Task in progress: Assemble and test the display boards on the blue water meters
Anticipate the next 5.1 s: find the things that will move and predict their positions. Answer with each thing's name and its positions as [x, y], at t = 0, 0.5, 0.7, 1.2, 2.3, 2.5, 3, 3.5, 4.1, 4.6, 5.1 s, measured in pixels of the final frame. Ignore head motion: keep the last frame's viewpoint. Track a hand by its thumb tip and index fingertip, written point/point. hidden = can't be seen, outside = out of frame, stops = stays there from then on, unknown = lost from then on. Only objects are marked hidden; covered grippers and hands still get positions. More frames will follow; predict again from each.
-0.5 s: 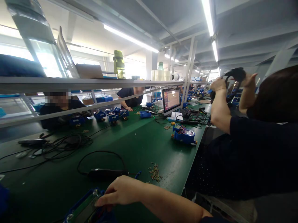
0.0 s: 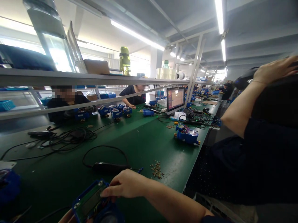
green LCD display board: [91, 201] [91, 205] [89, 208] [93, 204] [90, 208] [91, 207] [91, 207] [86, 211] [90, 210] [91, 209] [92, 211]
right hand: [99, 199]/[111, 200] [99, 199]/[111, 201] [99, 200]/[112, 205] [100, 201]/[113, 207] [94, 204]/[109, 214] [95, 204]/[111, 212] [99, 200]/[112, 211] outside [98, 217]/[95, 218] [105, 192]/[106, 186] [101, 200]/[101, 195]

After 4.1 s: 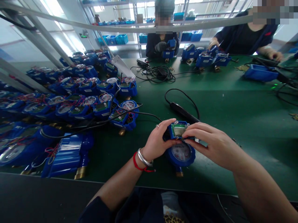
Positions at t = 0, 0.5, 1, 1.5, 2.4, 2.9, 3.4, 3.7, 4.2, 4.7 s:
left hand: [182, 143]/[177, 120] [180, 141]/[174, 119] [178, 142]/[177, 120] [178, 141]/[179, 120] [177, 141]/[178, 122] [175, 138]/[172, 121] [177, 141]/[174, 123] [177, 140]/[176, 125] [174, 140]/[180, 140] [179, 143]/[181, 139]
right hand: [188, 141]/[183, 139] [194, 128]/[189, 123] [190, 132]/[184, 127] [192, 133]/[190, 125] [197, 130]/[190, 124] [198, 133]/[193, 125] [191, 134]/[186, 130] [191, 134]/[188, 133] [188, 137]/[187, 136] [190, 136]/[188, 137]

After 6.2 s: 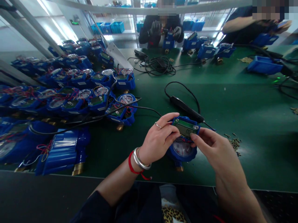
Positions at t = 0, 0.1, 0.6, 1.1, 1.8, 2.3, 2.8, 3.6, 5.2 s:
blue-handled cutting pliers: [210, 142] [210, 142] [210, 142] [210, 142] [210, 142] [210, 142] [209, 143] [232, 141] [214, 144]
left hand: [179, 134]/[180, 136] [179, 133]/[179, 134] [183, 139]/[183, 136] [182, 136]/[181, 126] [180, 136]/[183, 120] [181, 136]/[182, 118] [183, 137]/[182, 118] [182, 137]/[182, 117] [184, 139]/[184, 118]
right hand: [189, 136]/[188, 134] [189, 136]/[188, 134] [191, 132]/[189, 134] [192, 134]/[188, 134] [191, 129]/[185, 132] [211, 131]/[206, 129] [201, 147]/[202, 131] [220, 149]/[216, 133] [214, 150]/[210, 143]

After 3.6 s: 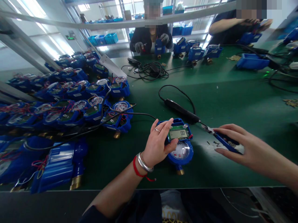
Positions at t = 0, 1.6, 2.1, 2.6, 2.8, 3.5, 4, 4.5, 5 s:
blue-handled cutting pliers: [223, 140] [206, 147] [200, 138] [223, 139] [211, 148] [200, 155] stops
left hand: [177, 139]/[175, 119] [179, 141]/[177, 121] [179, 142]/[177, 121] [178, 144]/[176, 120] [177, 144]/[175, 121] [178, 147]/[179, 122] [174, 140]/[178, 121] [170, 145]/[180, 125] [172, 142]/[175, 138]
right hand: [216, 148]/[211, 132] [207, 150]/[203, 143] [214, 143]/[197, 147] [219, 143]/[214, 129] [209, 151]/[210, 138] [184, 128]/[180, 120] [185, 126]/[182, 124] [180, 126]/[176, 122] [187, 128]/[187, 124]

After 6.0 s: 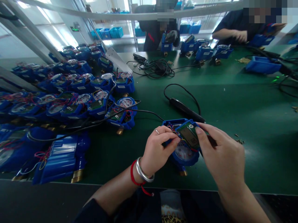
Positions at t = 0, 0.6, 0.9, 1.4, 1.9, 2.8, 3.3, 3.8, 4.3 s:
left hand: [178, 139]/[180, 142] [176, 139]/[176, 142] [175, 138]/[174, 142] [174, 138]/[174, 143] [174, 137]/[175, 141] [177, 141]/[177, 144] [177, 140]/[178, 143] stops
right hand: [199, 130]/[197, 125] [195, 130]/[193, 126] [193, 131]/[191, 127] [182, 136]/[189, 125] [182, 136]/[188, 125] [183, 136]/[189, 126] [184, 142]/[187, 126] [186, 139]/[188, 126] [186, 138]/[187, 126]

